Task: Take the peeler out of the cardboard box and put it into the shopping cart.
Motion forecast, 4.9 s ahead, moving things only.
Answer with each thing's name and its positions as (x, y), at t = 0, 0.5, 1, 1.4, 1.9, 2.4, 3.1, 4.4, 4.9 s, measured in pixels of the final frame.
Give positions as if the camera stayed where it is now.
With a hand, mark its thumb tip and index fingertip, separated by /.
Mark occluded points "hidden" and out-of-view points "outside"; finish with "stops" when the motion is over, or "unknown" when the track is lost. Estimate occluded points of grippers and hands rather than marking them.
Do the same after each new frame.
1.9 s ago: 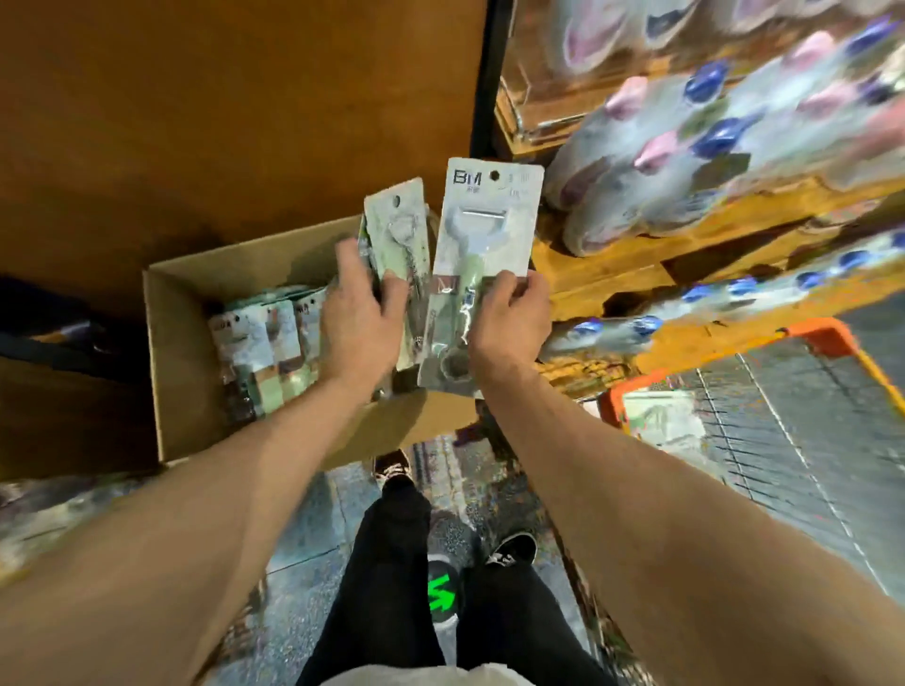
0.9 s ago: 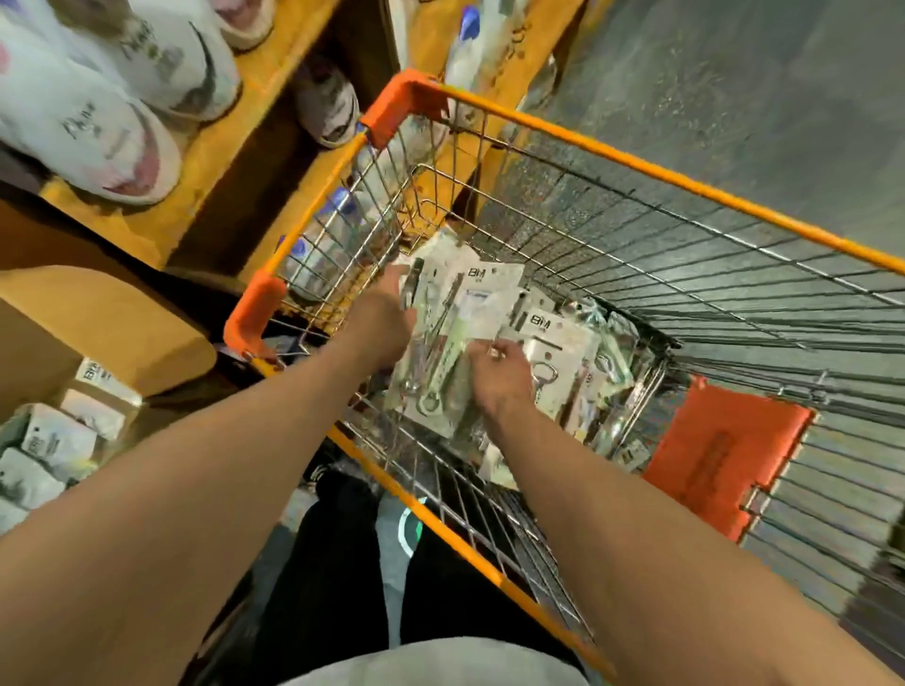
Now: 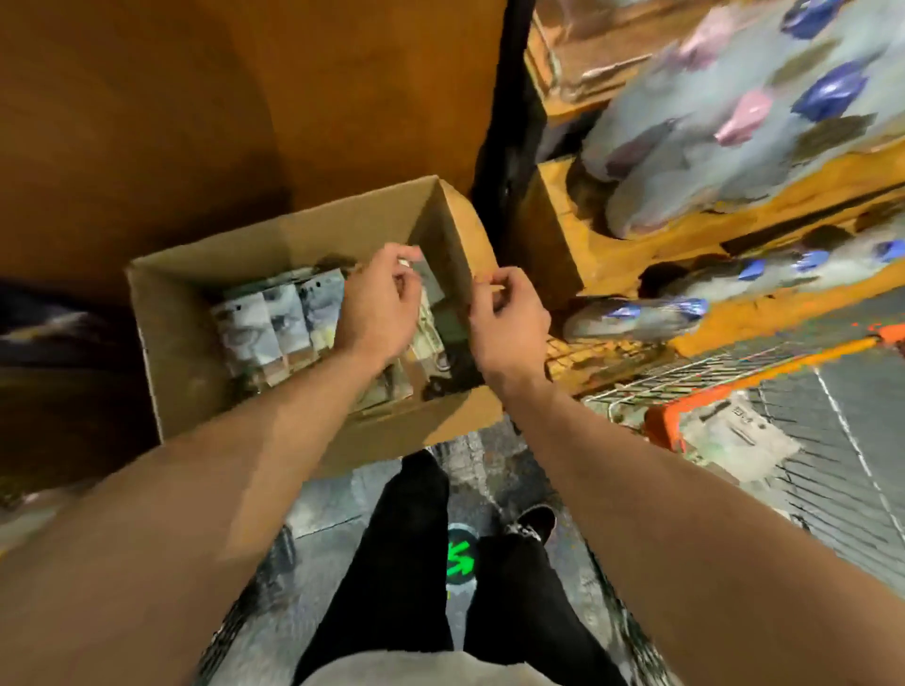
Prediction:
packaged blue peeler: (250, 344) (242, 340) (262, 356) (273, 355) (275, 357) (275, 358) (338, 328) (814, 628) hidden
packaged yellow peeler: (325, 314) (325, 314) (325, 338) (317, 337) (319, 338) (312, 336) (380, 311) outside outside
left hand: (409, 274)/(418, 260) (287, 360)/(268, 337) (263, 369)/(243, 337) (272, 365)/(252, 328) (275, 367)/(252, 327) (275, 368)/(251, 327) (345, 329)/(310, 269) (827, 654)/(838, 629) (752, 401)/(752, 371)
right hand: (486, 274)/(479, 283) (367, 341)/(372, 338) (345, 349)/(357, 346) (324, 344)/(351, 353) (333, 339)/(352, 340) (330, 339)/(347, 339) (404, 304)/(420, 295) outside (817, 424)/(794, 412)

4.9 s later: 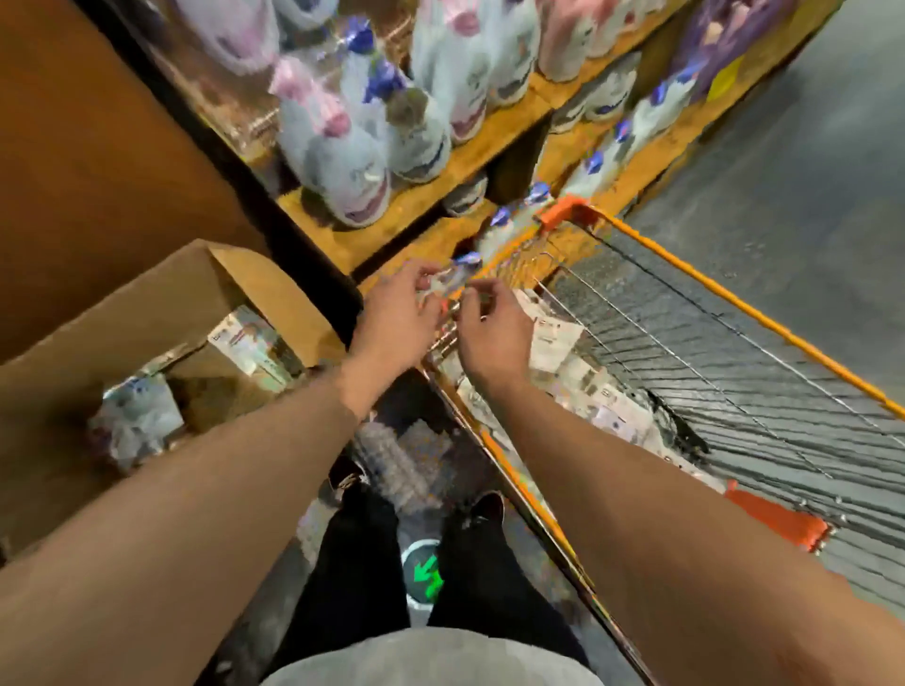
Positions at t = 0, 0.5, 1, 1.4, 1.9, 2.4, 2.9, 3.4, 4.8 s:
packaged green peeler: (254, 351) (254, 351) (247, 355) (224, 387) (223, 388) (186, 409) (175, 426) (158, 403) (574, 394)
packaged light blue peelers: (141, 417) (141, 417) (141, 437) (134, 442) (143, 436) (123, 437) (118, 443) (102, 432) (544, 367)
left hand: (436, 296)/(435, 276) (164, 394)/(168, 391) (159, 438)/(132, 438) (136, 428)/(113, 447) (165, 431)/(137, 432) (136, 434)/(114, 433) (135, 434)/(115, 434) (123, 426)/(98, 418) (568, 385)/(547, 350)
right hand: (473, 291)/(469, 291) (189, 346)/(195, 342) (246, 384)/(263, 364) (211, 386)/(245, 375) (230, 375)/(232, 382) (184, 383)/(197, 391) (176, 417)/(186, 413) (162, 387)/(158, 381) (583, 397)/(598, 394)

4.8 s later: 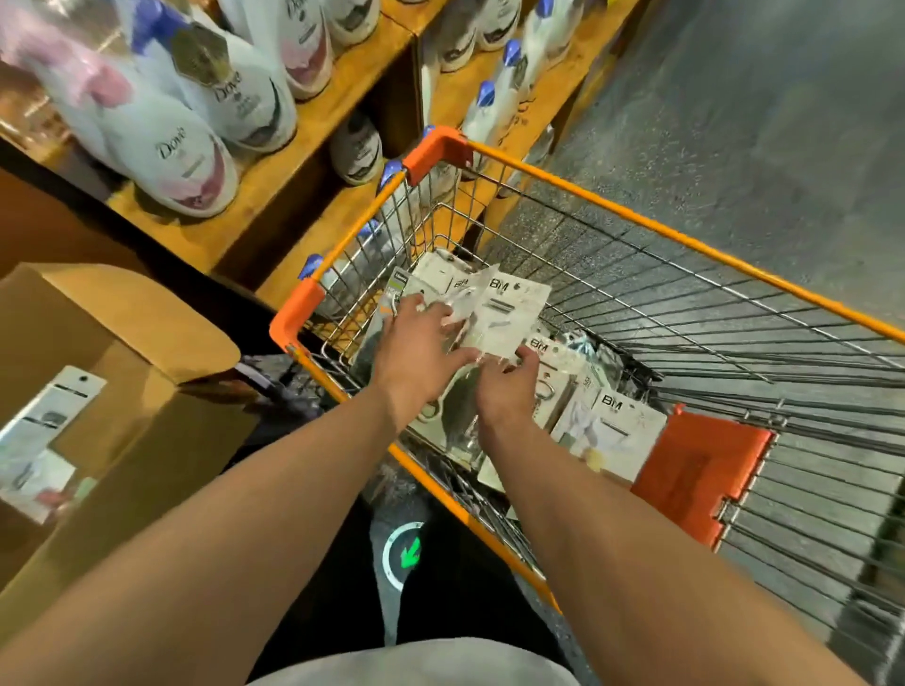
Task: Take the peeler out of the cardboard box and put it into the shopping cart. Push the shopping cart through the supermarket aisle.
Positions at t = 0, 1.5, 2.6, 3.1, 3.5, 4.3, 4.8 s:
packaged pink peeler: (50, 492) (147, 491) (156, 452) (296, 315) (500, 352) (436, 326) (436, 326)
narrow packaged green knife: (45, 417) (95, 414) (167, 392) (331, 270) (566, 355) (399, 286) (399, 286)
left hand: (473, 346)/(447, 312) (43, 500)/(28, 519) (3, 455)/(14, 468) (203, 349)/(183, 352) (521, 379)/(484, 364) outside/(861, 563) outside
right hand: (495, 356)/(513, 348) (52, 430)/(25, 398) (26, 402)/(42, 399) (215, 315)/(249, 321) (593, 411)/(602, 416) outside outside

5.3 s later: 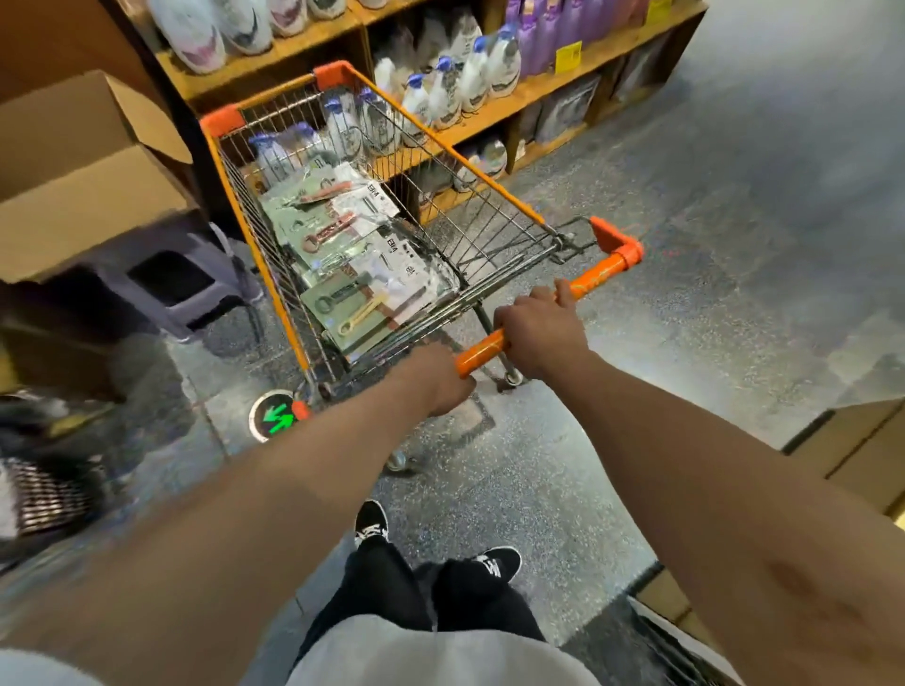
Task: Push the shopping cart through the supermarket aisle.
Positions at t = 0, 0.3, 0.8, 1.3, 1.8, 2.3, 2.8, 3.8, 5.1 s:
left hand: (471, 382)/(445, 383) (539, 401)/(517, 407) (654, 450)/(630, 442) (716, 436)/(699, 411) (756, 324)/(741, 313) (897, 226)/(889, 221) outside outside outside
right hand: (513, 338)/(504, 335) (577, 360)/(568, 350) (693, 414)/(686, 398) (787, 430)/(788, 424) (824, 360)/(827, 359) outside outside outside outside

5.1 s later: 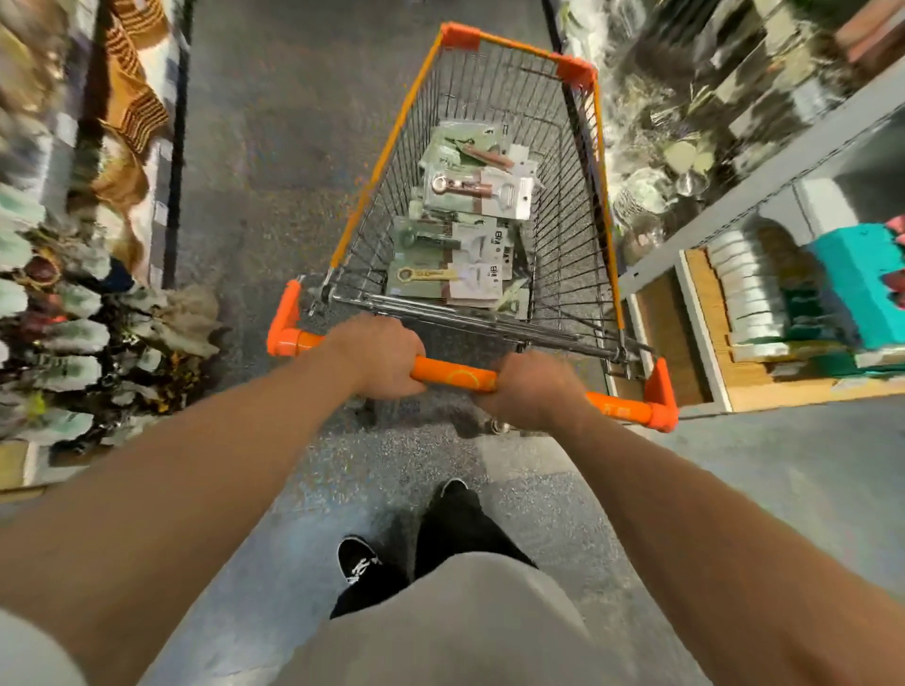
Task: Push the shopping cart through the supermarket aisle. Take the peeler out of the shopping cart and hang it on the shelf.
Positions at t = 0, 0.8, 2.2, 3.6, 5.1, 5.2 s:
packaged blue peeler: (445, 238) (445, 238) (445, 238) (445, 238) (564, 240) (565, 240)
left hand: (424, 384)/(403, 380) (407, 171)/(392, 164) (333, 98)/(335, 71) outside (601, 227)/(610, 229) (605, 224)/(602, 228)
right hand: (471, 393)/(507, 396) (444, 188)/(465, 209) (328, 95)/(348, 151) (529, 28)/(532, 23) (591, 219)/(563, 232) (581, 225)/(565, 235)

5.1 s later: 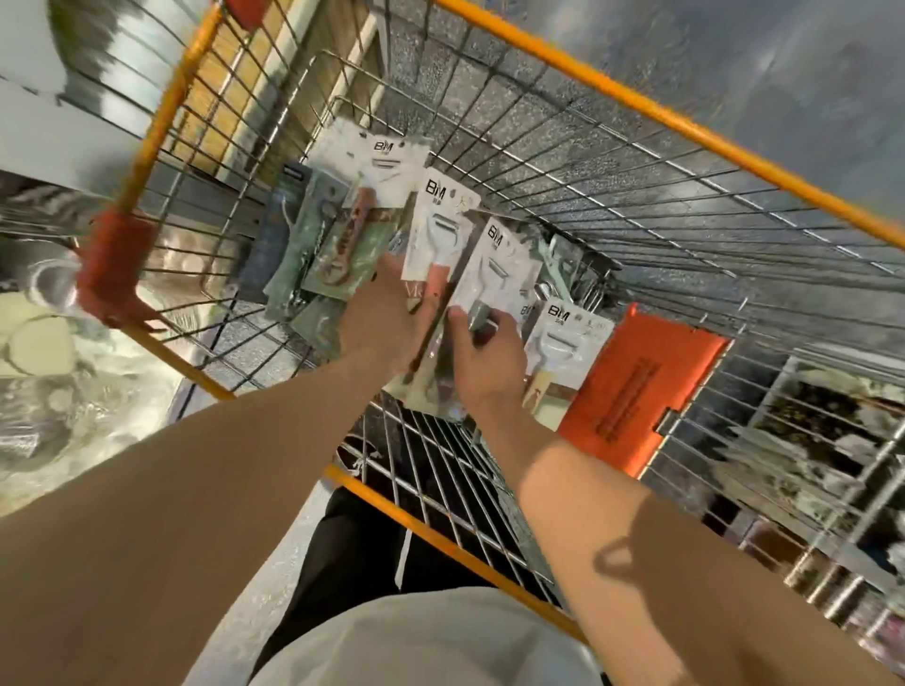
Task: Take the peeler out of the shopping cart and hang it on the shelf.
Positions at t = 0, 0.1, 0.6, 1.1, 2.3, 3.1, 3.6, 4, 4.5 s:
packaged blue peeler: (478, 304) (469, 303) (437, 306) (444, 313) hidden hidden hidden hidden hidden
packaged yellow peeler: (554, 368) (554, 368) (545, 375) (531, 362) hidden hidden hidden hidden hidden
left hand: (443, 277)/(397, 272) (424, 281)/(403, 284) (452, 318)/(406, 282) (459, 293)/(395, 258) unknown
right hand: (453, 302)/(476, 315) (462, 304)/(470, 310) (538, 380)/(574, 381) (563, 355)/(562, 355) unknown

